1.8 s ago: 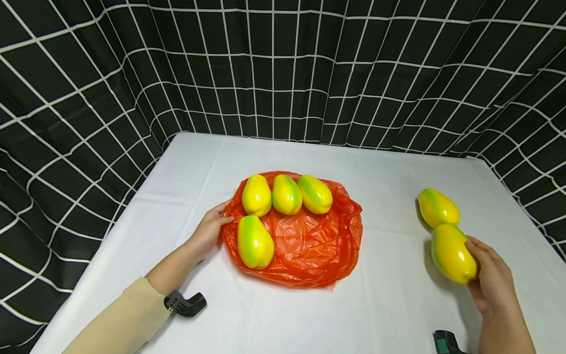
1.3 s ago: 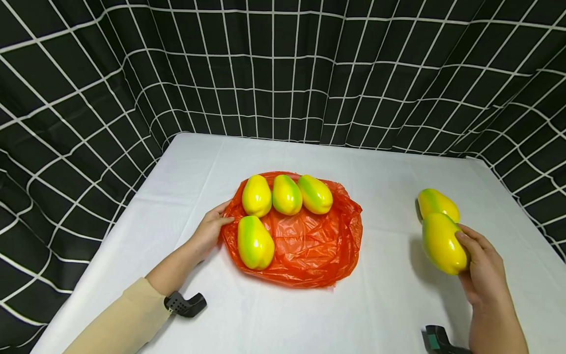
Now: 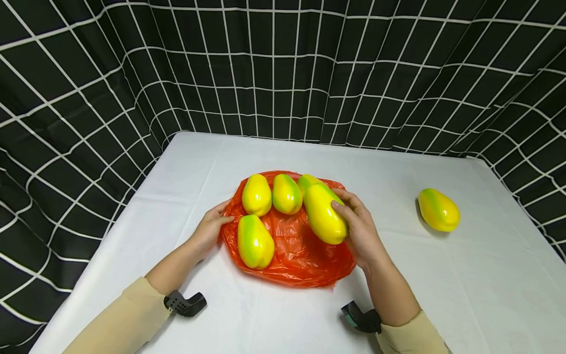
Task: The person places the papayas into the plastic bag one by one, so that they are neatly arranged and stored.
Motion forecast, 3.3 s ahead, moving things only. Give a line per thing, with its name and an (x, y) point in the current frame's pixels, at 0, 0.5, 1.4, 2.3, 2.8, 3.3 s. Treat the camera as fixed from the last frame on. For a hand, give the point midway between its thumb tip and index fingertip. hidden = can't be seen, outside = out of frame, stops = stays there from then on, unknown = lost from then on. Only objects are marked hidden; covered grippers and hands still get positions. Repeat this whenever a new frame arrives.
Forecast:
yellow-green papaya: (325, 213) (295, 224) (289, 238) stops
right hand: (337, 196) (307, 206) (298, 220) (291, 223) (294, 223) (322, 208)

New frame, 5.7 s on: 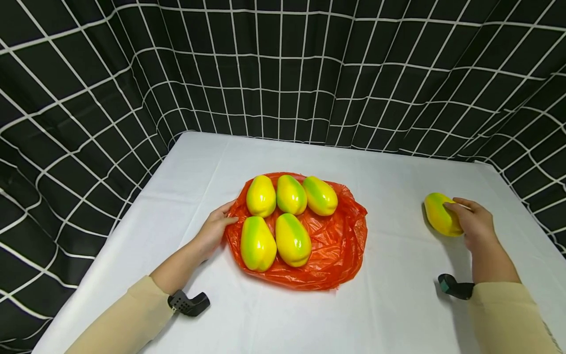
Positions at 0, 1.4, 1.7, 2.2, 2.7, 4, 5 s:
yellow-green papaya: (444, 214) (431, 210) (413, 207) (382, 210) (351, 225) (328, 243) (328, 244)
right hand: (452, 197) (444, 198) (428, 195) (399, 198) (364, 213) (339, 229) (337, 228)

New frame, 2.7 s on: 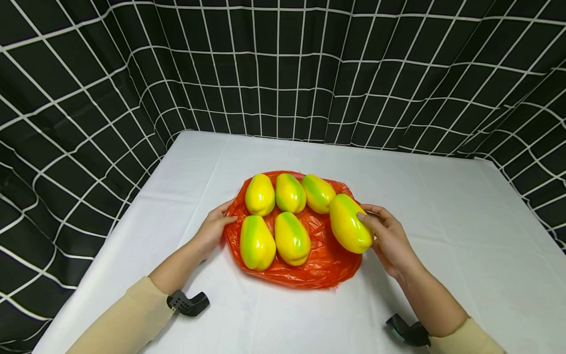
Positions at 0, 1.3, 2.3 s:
yellow-green papaya: (350, 223) (328, 242) (327, 243)
right hand: (363, 211) (339, 227) (336, 227)

